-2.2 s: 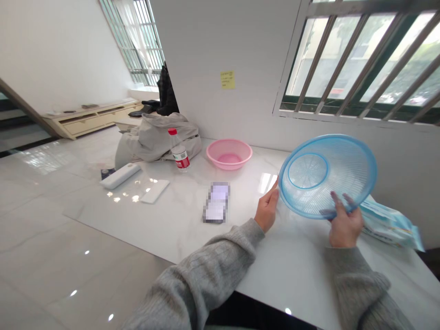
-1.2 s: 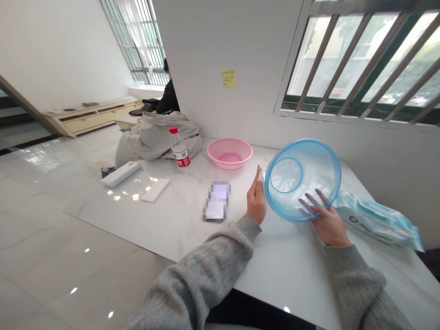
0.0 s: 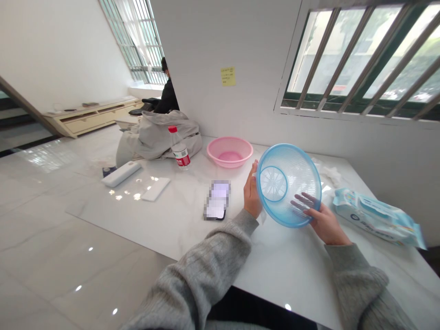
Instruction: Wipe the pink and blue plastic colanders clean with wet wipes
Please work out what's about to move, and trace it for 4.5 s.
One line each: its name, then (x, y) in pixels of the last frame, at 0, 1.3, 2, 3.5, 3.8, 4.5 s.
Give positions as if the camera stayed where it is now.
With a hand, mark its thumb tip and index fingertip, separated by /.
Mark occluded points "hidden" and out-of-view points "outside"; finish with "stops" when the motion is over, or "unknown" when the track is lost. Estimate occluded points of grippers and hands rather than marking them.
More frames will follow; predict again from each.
blue plastic colander: (289, 185) (300, 212) (309, 242) (374, 257) (348, 213) (330, 198)
white wet wipe: (261, 216) hidden hidden (296, 248) (284, 220) (276, 195)
left hand: (254, 176)/(257, 161) (266, 178)/(274, 166) (275, 183)/(279, 191) (316, 230)/(313, 227) (298, 208)/(304, 214) (278, 189)/(285, 190)
right hand: (302, 209)/(302, 194) (312, 210)/(320, 191) (306, 216)/(303, 196) unknown

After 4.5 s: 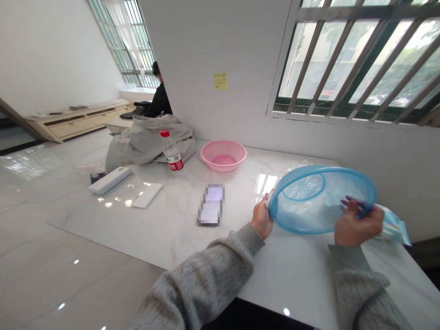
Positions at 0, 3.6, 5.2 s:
blue plastic colander: (322, 200) hidden (286, 180)
white wet wipe: (270, 198) (271, 204) (295, 214)
left hand: (272, 192)/(279, 193) (261, 185)/(259, 173) (286, 203)/(293, 204)

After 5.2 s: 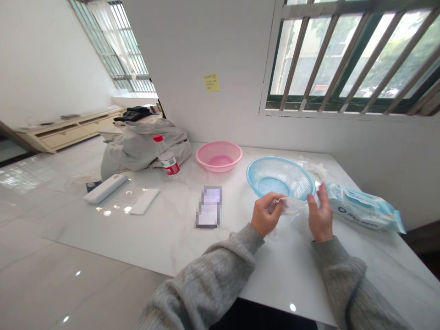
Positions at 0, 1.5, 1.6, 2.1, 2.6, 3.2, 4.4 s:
white wet wipe: (291, 211) (294, 223) (292, 218) (295, 207) (299, 213) (300, 212) (294, 207)
left hand: (282, 201)/(289, 201) (287, 202)/(290, 206) (284, 199)/(287, 201) (285, 199)/(284, 186) (289, 204)/(290, 189) (285, 209)/(290, 192) (274, 189)/(275, 185)

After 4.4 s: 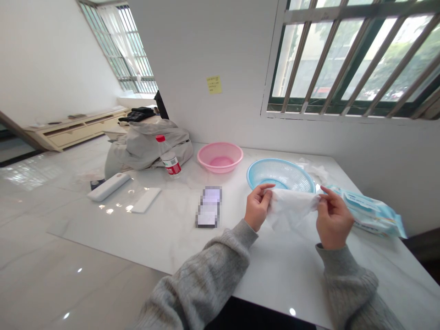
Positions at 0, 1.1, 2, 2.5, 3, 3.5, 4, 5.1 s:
blue plastic colander: (280, 178) (280, 178) (283, 181) (289, 175) (285, 191) (282, 194) (282, 194) (289, 188)
white wet wipe: (293, 209) (293, 215) (277, 209) (305, 191) (320, 195) (315, 196) (314, 198) (324, 204)
left hand: (273, 190)/(274, 186) (277, 196)/(276, 200) (264, 193)/(268, 207) (248, 186)/(254, 186) (250, 181)/(251, 178) (254, 183)/(251, 179) (254, 183)/(250, 179) (254, 187)/(261, 190)
right hand: (322, 200)/(322, 187) (318, 198)/(315, 212) (280, 210)/(280, 207) (309, 190)/(305, 198) (325, 187)/(308, 187) (317, 188)/(301, 187) (312, 190)/(305, 184) (328, 190)/(323, 181)

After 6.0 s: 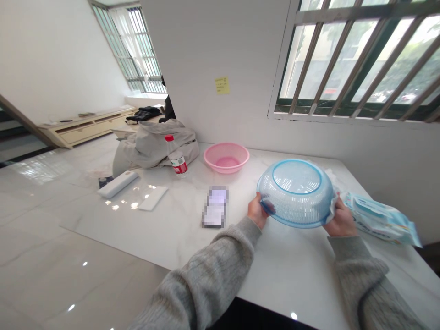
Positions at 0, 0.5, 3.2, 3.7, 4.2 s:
blue plastic colander: (296, 192) (296, 187) (304, 192) (302, 201) (302, 185)
white wet wipe: (332, 207) (327, 206) (344, 206) (339, 208) (335, 209)
left hand: (259, 193)/(269, 196) (268, 195)/(280, 199) (273, 198)/(273, 195) (264, 193)/(268, 194) (268, 191)/(279, 194)
right hand: (335, 193)/(330, 184) (337, 194)/(329, 187) (345, 193)/(340, 188) unknown

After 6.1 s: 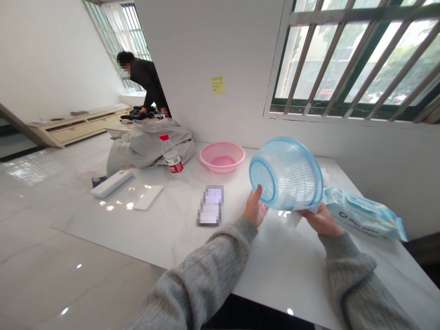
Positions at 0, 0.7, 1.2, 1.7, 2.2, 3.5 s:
blue plastic colander: (287, 174) (286, 176) (295, 179) stops
right hand: (297, 209)/(296, 205) (299, 209)/(291, 206) (313, 199)/(299, 196) (313, 198)/(297, 194) (313, 196)/(309, 196) (311, 201)/(297, 195)

